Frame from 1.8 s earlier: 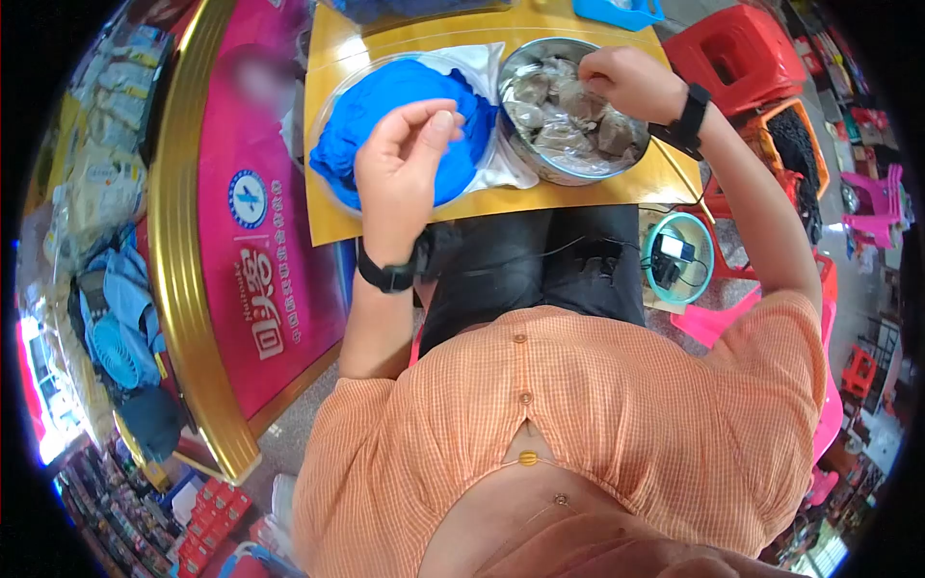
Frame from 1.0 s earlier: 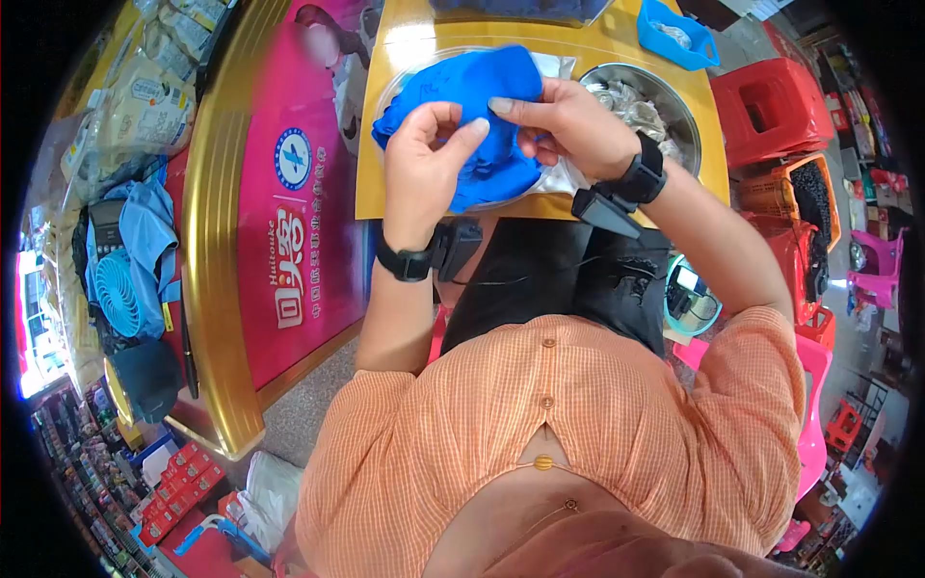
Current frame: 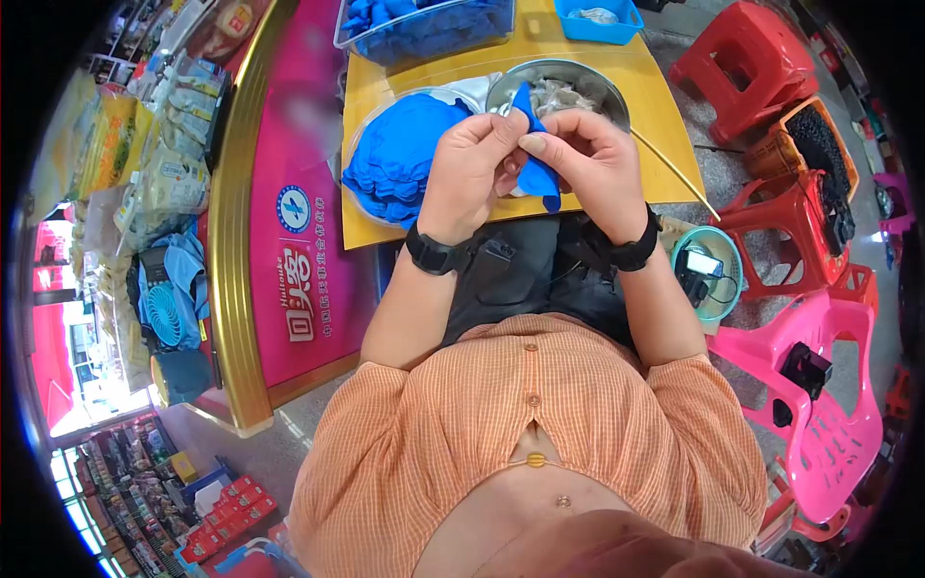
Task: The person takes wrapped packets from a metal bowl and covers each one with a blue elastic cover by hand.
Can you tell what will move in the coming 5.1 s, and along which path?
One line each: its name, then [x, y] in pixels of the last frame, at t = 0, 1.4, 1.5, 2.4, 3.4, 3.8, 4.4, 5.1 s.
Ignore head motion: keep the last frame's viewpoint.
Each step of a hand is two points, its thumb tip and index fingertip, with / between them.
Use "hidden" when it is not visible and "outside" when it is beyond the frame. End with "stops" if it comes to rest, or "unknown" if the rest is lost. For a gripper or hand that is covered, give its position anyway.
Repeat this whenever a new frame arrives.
blue fabric cover: [533, 152] [554, 158] [559, 150] [564, 104] [564, 101] [559, 110] [513, 99] [496, 90]
thin wooden stick: [672, 169] [672, 169] [672, 169] [672, 169] [672, 169] [672, 169] [647, 134] [576, 123]
left hand: [518, 115]/[517, 141] [558, 93]/[574, 108] [584, 115]/[578, 121] [548, 100]/[561, 99] [535, 96]/[543, 116] [543, 116]/[545, 125] [496, 82]/[515, 102] [471, 73]/[493, 77]
right hand: [534, 139]/[532, 132] [577, 125]/[577, 103] [577, 120]/[579, 104] [591, 98]/[582, 105] [596, 103]/[588, 107] [604, 100]/[586, 107] [656, 144]/[665, 146] [602, 135]/[604, 128]

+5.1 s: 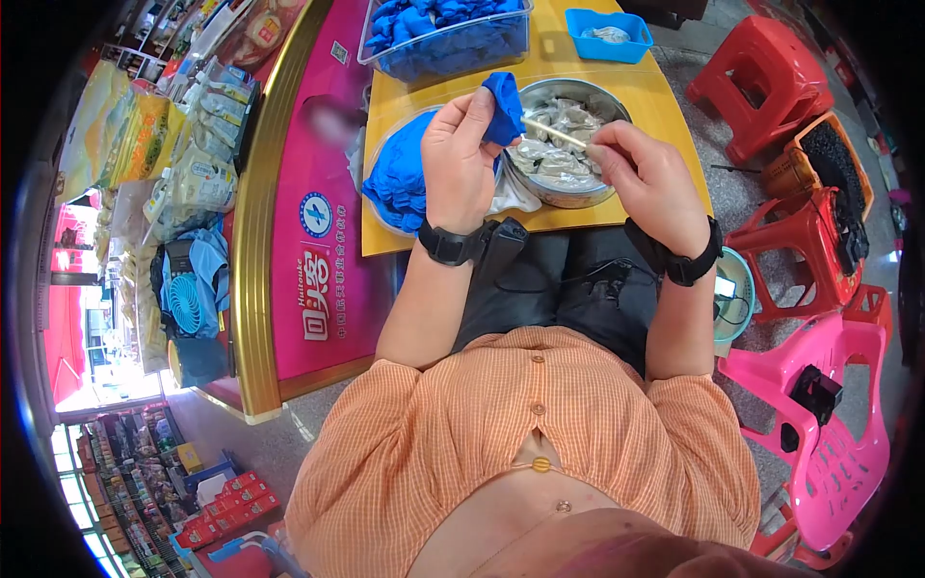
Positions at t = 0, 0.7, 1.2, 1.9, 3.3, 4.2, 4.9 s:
blue fabric cover: [502, 110] [527, 103] [509, 104] [520, 116] [510, 140] [508, 151] [519, 137]
thin wooden stick: [571, 140] [575, 120] [549, 123] [553, 122] [534, 149] [533, 143] [617, 141]
left hand: [476, 93]/[497, 97] [513, 94]/[514, 99] [492, 89]/[500, 86] [511, 106]/[510, 109] [491, 107]/[498, 106] [526, 124]/[528, 122] [498, 96]/[515, 97]
right hand: [599, 151]/[602, 145] [590, 124]/[583, 132] [566, 132]/[552, 141] [565, 133]/[562, 135] [540, 152]/[526, 159] [537, 150]/[529, 158] [548, 148]/[534, 159]

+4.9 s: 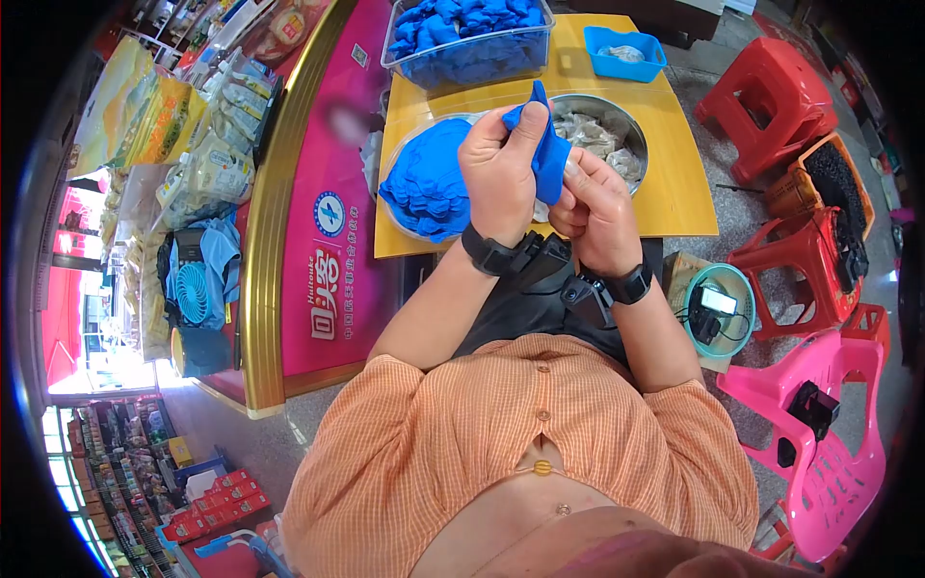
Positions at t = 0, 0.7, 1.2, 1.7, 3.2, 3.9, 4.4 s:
blue fabric cover: [545, 147] [529, 146] [556, 180] [571, 149] [523, 127] [588, 109] [613, 124]
thin wooden stick: [631, 157] [665, 160] [701, 194] stops
plastic-wrapped beige packet: hidden hidden hidden hidden [591, 155] [588, 150] [619, 179]
left hand: [529, 107]/[543, 109] [513, 100]/[547, 113] [571, 145]/[587, 151] [568, 154]/[563, 141] [513, 129]/[515, 125] [568, 120]/[567, 112] [612, 149]/[607, 143]
right hand: [571, 159]/[557, 169] [680, 169]/[684, 166] [589, 176]/[578, 161] [575, 157]/[575, 153] [601, 137]/[596, 142] [583, 130]/[585, 117] [619, 133]/[622, 138]

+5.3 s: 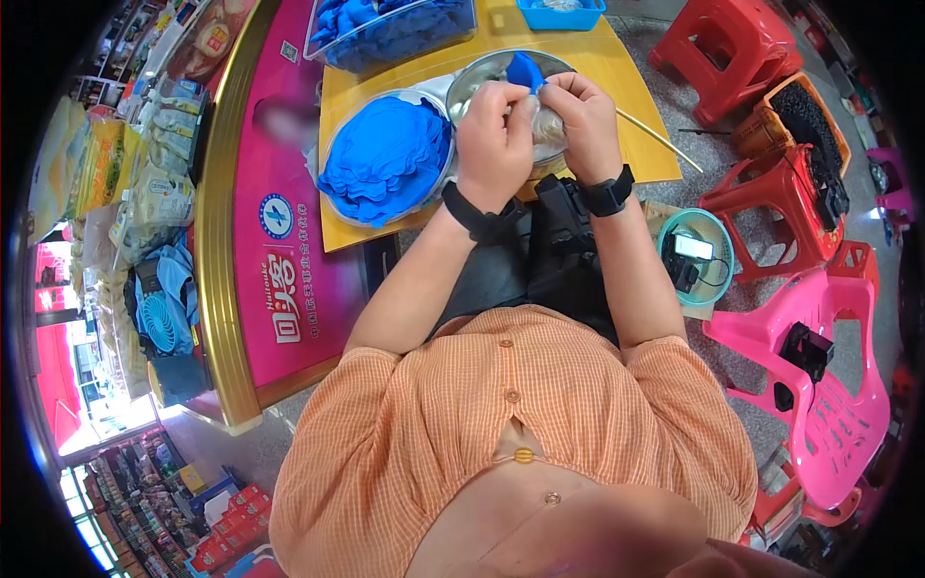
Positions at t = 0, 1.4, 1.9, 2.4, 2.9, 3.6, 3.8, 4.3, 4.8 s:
blue fabric cover: [525, 72] [496, 67] [504, 57] [488, 61] [517, 67] [508, 66] [522, 67] [512, 66] [530, 76]
plastic-wrapped beige packet: [545, 124] [502, 110] [523, 104] [517, 103] [529, 119] [518, 122] [524, 120] [524, 122] [537, 129]
left hand: [525, 102]/[521, 98] [488, 77]/[497, 78] [500, 79]/[500, 80] [500, 85]/[501, 89] [513, 95]/[511, 96] [499, 87]/[504, 94] [508, 91]/[506, 92] [509, 93]/[508, 97] [528, 102]/[518, 100]
right hand: [540, 88]/[540, 86] [519, 106]/[510, 86] [523, 91]/[522, 80] [532, 87]/[532, 70] [525, 97]/[522, 88] [528, 96]/[525, 93] [534, 93]/[537, 94] [541, 88]/[532, 85] [538, 93]/[550, 98]

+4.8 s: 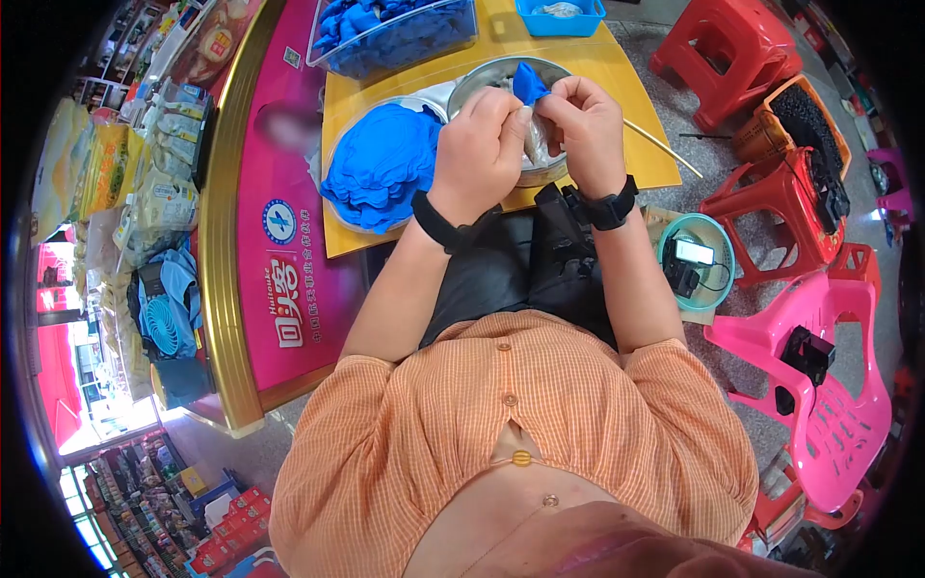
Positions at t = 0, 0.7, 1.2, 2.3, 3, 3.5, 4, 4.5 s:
blue fabric cover: [529, 84] [517, 87] [485, 102] [482, 124] [513, 72] [519, 82] [488, 72] [495, 64]
plastic-wrapped beige packet: [536, 137] [534, 100] [536, 84] [524, 114] [548, 95] [553, 99] [541, 101] [528, 103]
left hand: [527, 111]/[518, 109] [495, 102]/[509, 101] [507, 100]/[501, 87] [491, 85]/[488, 68] [507, 98]/[497, 90] [519, 108]/[514, 109] [534, 104]/[527, 103] [494, 93]/[490, 90]
right hand: [537, 101]/[549, 106] [531, 98]/[530, 86] [535, 102]/[528, 82] [521, 121]/[513, 107] [530, 99]/[527, 95] [537, 95]/[544, 82] [513, 106]/[509, 102] [527, 108]/[515, 90]

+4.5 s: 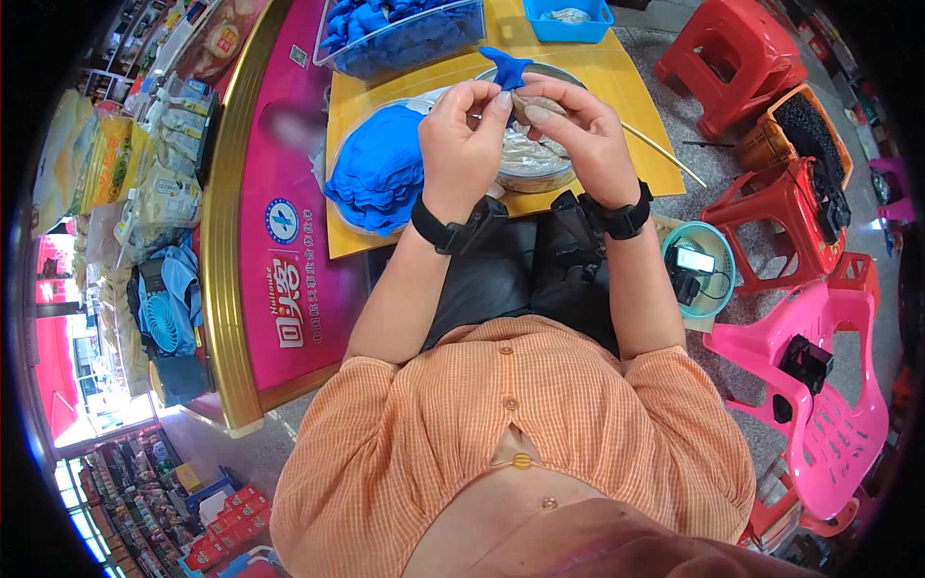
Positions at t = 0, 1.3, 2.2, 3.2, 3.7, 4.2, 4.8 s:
blue fabric cover: [506, 69] [524, 86] [525, 119] [522, 125] [507, 134] [501, 114] [485, 95]
plastic-wrapped beige packet: [538, 110] [550, 93] [518, 82] [540, 87] [539, 106] [546, 97] [528, 112]
left hand: [504, 98]/[499, 95] [529, 118]/[517, 113] [516, 114]/[501, 96] [526, 127]/[515, 105] [526, 144]/[507, 113] [499, 104]/[508, 76] [489, 72]/[502, 69]
right hand: [537, 115]/[525, 96] [542, 102]/[553, 85] [544, 119]/[540, 90] [546, 129]/[556, 59] [545, 140]/[532, 96] [543, 121]/[535, 95] [519, 118]/[510, 102]

